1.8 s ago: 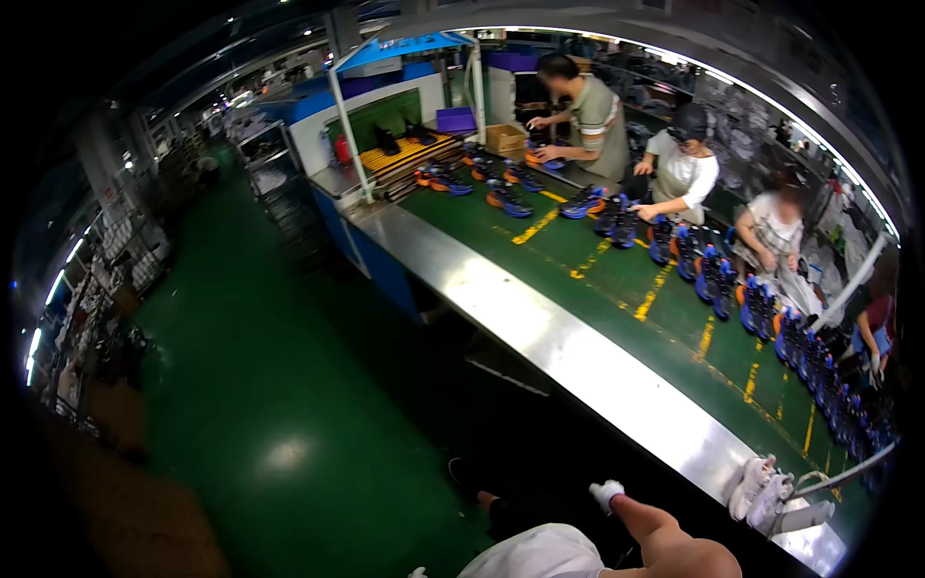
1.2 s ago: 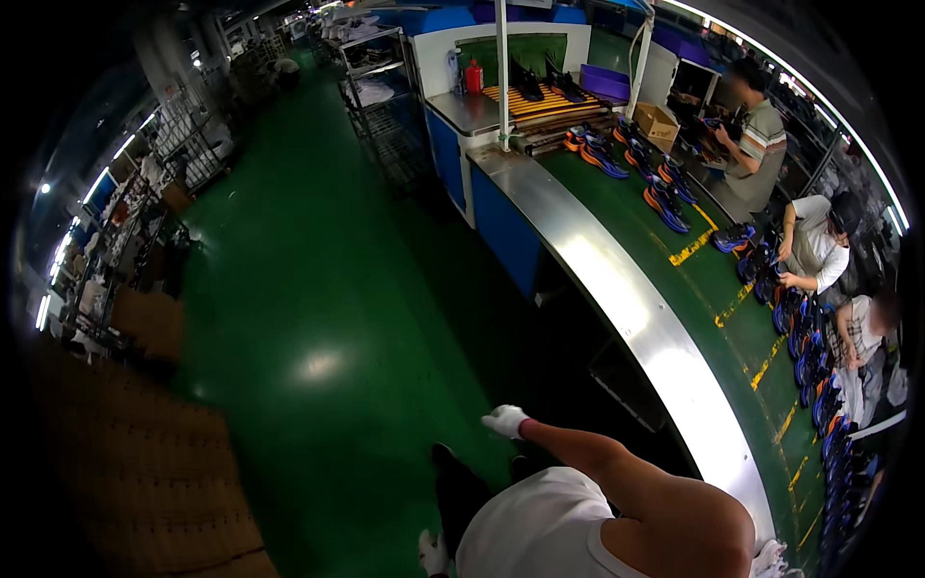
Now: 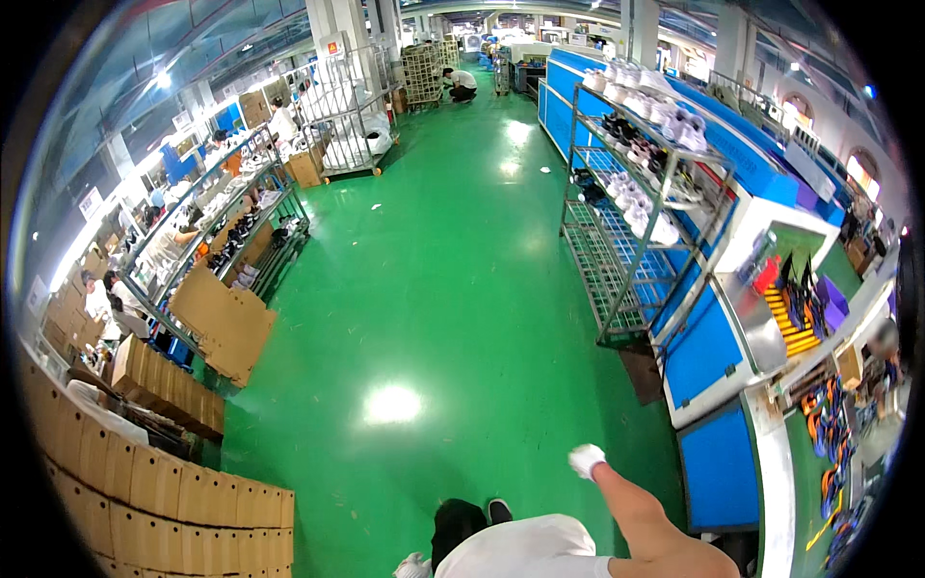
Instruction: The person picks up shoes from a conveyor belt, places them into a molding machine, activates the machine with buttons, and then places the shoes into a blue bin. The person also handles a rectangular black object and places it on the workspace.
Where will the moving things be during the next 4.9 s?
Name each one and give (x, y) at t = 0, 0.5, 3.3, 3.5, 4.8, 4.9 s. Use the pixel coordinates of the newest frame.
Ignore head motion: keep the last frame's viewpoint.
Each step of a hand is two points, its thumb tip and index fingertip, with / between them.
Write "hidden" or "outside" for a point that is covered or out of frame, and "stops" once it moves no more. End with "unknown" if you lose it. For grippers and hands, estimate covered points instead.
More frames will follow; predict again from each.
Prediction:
left hand: (426, 561)/(412, 555) (381, 448)/(373, 449) (441, 130)/(437, 135) (439, 129)/(435, 134) (463, 105)/(462, 109) (462, 105)/(462, 108)
right hand: (565, 467)/(568, 469) (516, 397)/(517, 398) (506, 157)/(502, 159) (499, 139)/(499, 139) (504, 109)/(505, 110) (498, 101)/(499, 103)

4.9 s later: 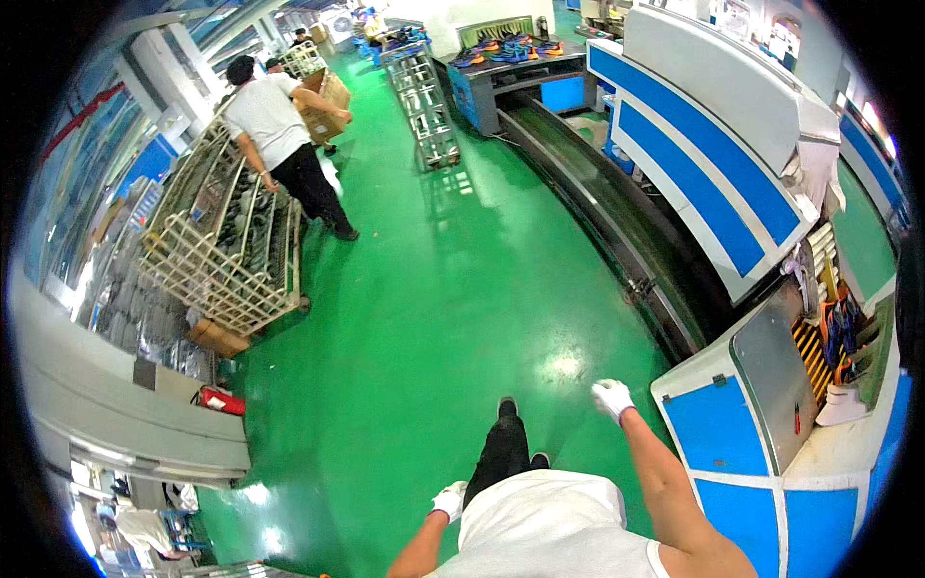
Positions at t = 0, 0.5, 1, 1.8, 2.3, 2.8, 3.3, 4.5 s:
left hand: (468, 481)/(471, 477) (471, 343)/(466, 344) (494, 224)/(487, 229) (499, 161)/(494, 168) (497, 100)/(494, 103) (518, 99)/(511, 105) (560, 58)/(556, 59) (520, 60)/(513, 59)
right hand: (602, 385)/(603, 385) (620, 346)/(622, 351) (616, 270)/(617, 274) (565, 139)/(567, 146) (578, 66)/(580, 70) (595, 76)/(596, 78) (632, 94)/(632, 96) (566, 54)/(564, 51)

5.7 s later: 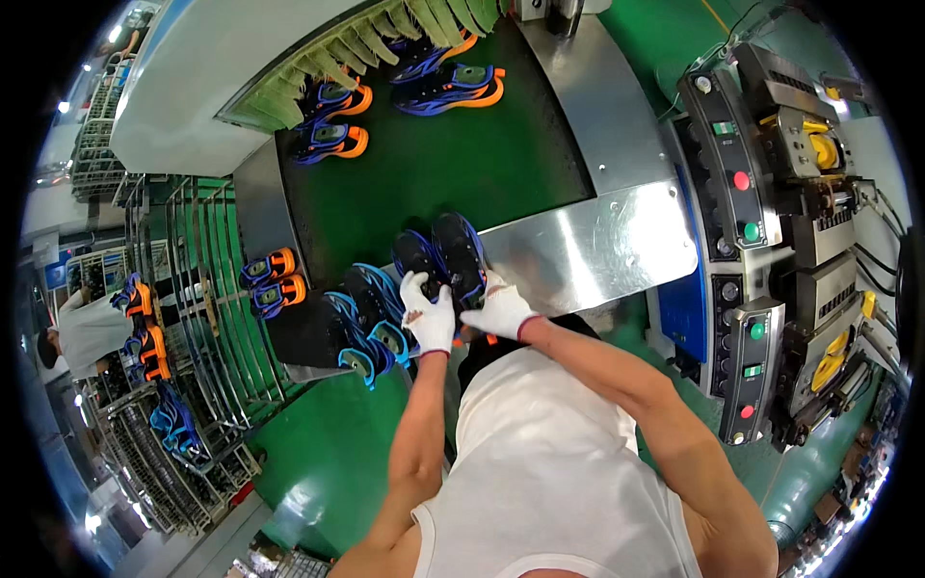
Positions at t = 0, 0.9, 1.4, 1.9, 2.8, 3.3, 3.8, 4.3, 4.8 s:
black, blue and orange sneaker: (461, 263) (476, 273) (464, 282) (471, 275) stops
black, blue and orange sneaker: (328, 143) (328, 143) (328, 143) (328, 143) (480, 173) (769, 380) (825, 363) (823, 377) (837, 373)
black, blue and orange sneaker: (419, 275) (429, 297) stops
left hand: (438, 293)/(418, 284) (456, 282)/(463, 275) (457, 287)/(463, 270) (395, 220)/(369, 204) (475, 168)/(472, 161) (801, 357)/(828, 352) (732, 341)/(748, 320) (641, 300)/(639, 278) (468, 131)/(431, 112)
right hand: (465, 317)/(487, 285) (610, 358)/(622, 347) (622, 355)/(629, 344) (644, 373)/(650, 368) (574, 274)/(597, 243) (734, 382)/(737, 373) (830, 360)/(829, 362) (827, 350)/(830, 355) (733, 331)/(774, 317)

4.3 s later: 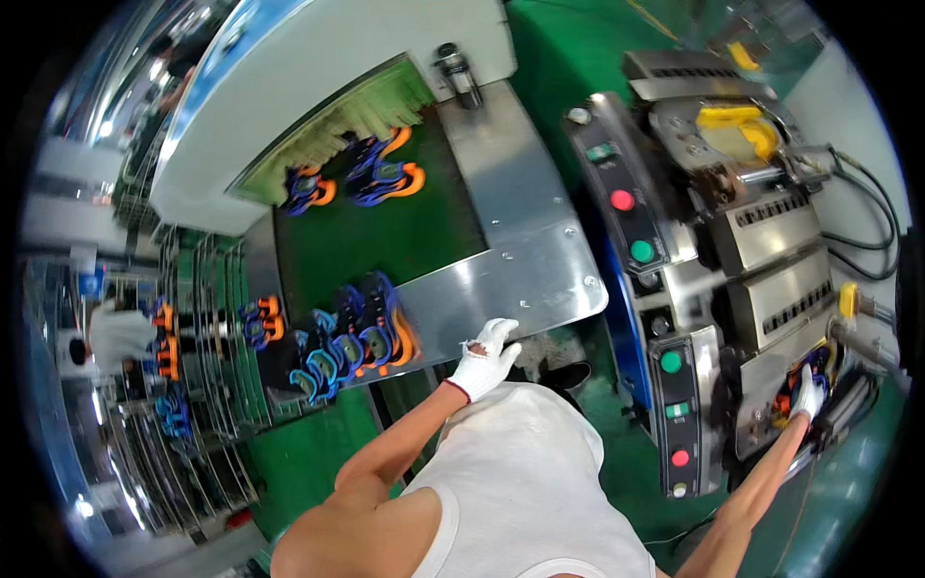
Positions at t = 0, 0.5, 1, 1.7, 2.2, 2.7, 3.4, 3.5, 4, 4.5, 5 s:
black, blue and orange sneaker: (802, 387) (816, 368) stops
black, blue and orange sneaker: (384, 184) (384, 184) (359, 221) (596, 237) (702, 125) (697, 140) (711, 104) stops
black, blue and orange sneaker: (308, 192) (308, 192) (308, 192) (308, 192) (308, 192) (308, 192) (308, 192) (308, 192) (287, 237) (386, 261) (595, 362)
left hand: (507, 351)/(503, 330) (362, 228)/(337, 217) (365, 215)/(362, 210) (597, 174)/(620, 129) (504, 253)/(505, 230) (497, 279)/(491, 261) (336, 272)/(318, 269) (317, 264)/(295, 260) (283, 229)/(275, 228) (383, 261)/(381, 252) (612, 310)/(645, 291)
right hand: (800, 355)/(808, 359) (651, 367)/(697, 339) (488, 343)/(522, 310) (597, 279)/(597, 263) (711, 114)/(718, 120) (693, 124)/(697, 132) (619, 262)/(652, 231) (635, 266)/(663, 222) (599, 368)/(632, 347) (420, 312)/(440, 292) (581, 394)/(595, 372)

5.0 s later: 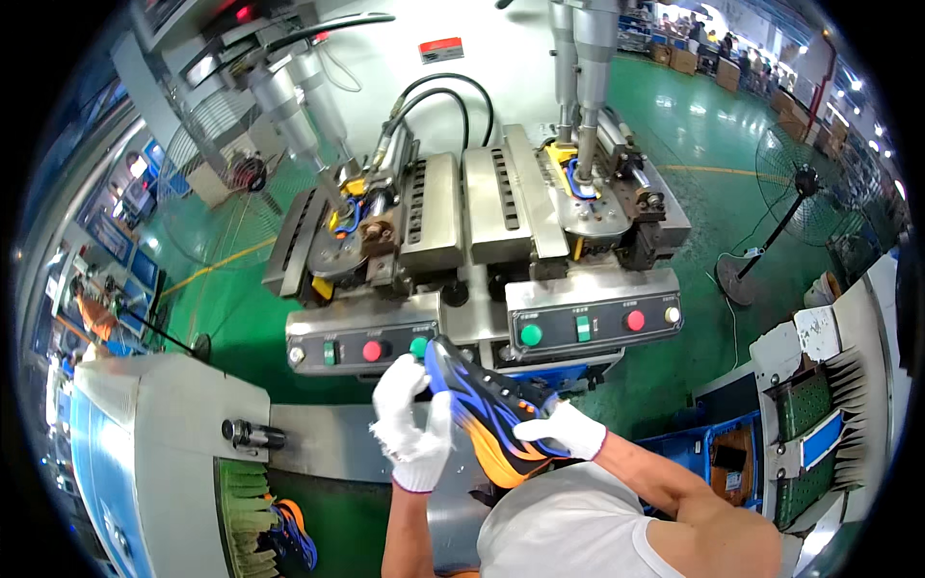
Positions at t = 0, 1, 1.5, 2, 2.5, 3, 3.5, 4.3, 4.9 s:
black, blue and orange sneaker: (581, 179) (581, 179) (581, 179) (581, 179) (581, 179) (581, 179) (581, 179) (561, 220) (560, 228)
black, blue and orange sneaker: (494, 412) (510, 410) (504, 405) (501, 396) (492, 395) (504, 387) (556, 348) (671, 368) (656, 269)
left hand: (436, 392)/(418, 366) (479, 414)/(483, 399) (480, 414)/(480, 398) (473, 401)/(481, 391) (466, 395)/(475, 387) (493, 394)/(490, 384) (518, 361)/(505, 337) (569, 221)/(544, 215) (554, 246)/(544, 237)
right hand: (515, 431)/(507, 413) (515, 432)/(510, 416) (518, 427)/(513, 415) (513, 418)/(510, 398) (500, 419)/(499, 409) (533, 421)/(530, 414) (583, 394)/(581, 371) (671, 418)/(693, 393) (664, 308)/(664, 307)

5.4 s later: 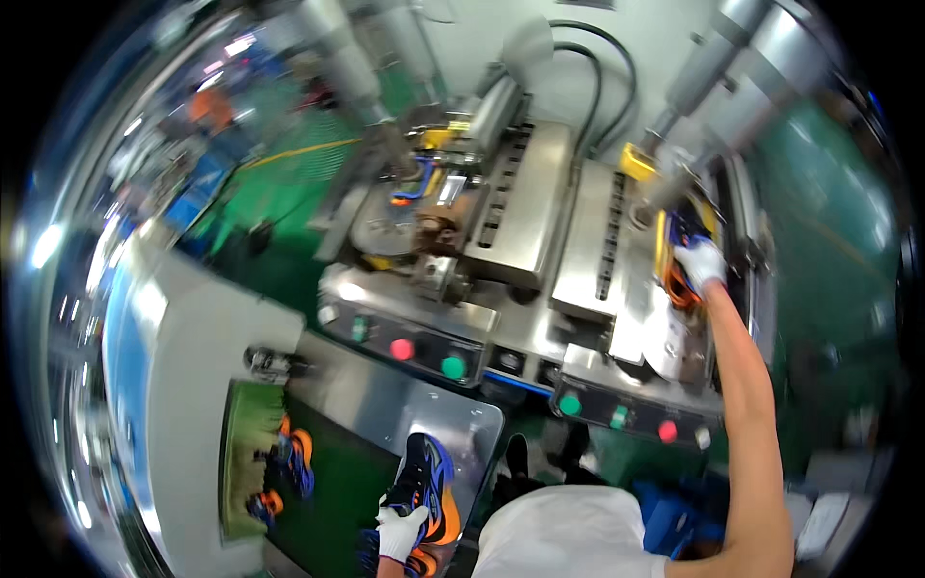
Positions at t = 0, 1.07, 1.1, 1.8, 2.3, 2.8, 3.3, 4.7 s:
black, blue and orange sneaker: hidden (385, 549) (388, 548) (464, 478) outside (785, 577) hidden hidden
black, blue and orange sneaker: (429, 488) (442, 482) (442, 482) (509, 505) outside outside hidden hidden
black, blue and orange sneaker: (685, 249) (711, 250) stops
black, blue and orange sneaker: (298, 462) (298, 462) (298, 462) (298, 462) (298, 462) (298, 462) (298, 462) (461, 459)
left hand: (427, 509)/(399, 496) (409, 559)/(382, 560) (413, 558)/(386, 559) (467, 510)/(451, 479) outside/(672, 572) outside/(801, 570) (444, 465)/(435, 452) (385, 424)/(367, 392)
right hand: (677, 249)/(687, 252) (481, 493)/(480, 447) (471, 501)/(469, 458) (512, 522)/(517, 515) outside outside (638, 512)/(653, 488) (433, 470)/(435, 453)

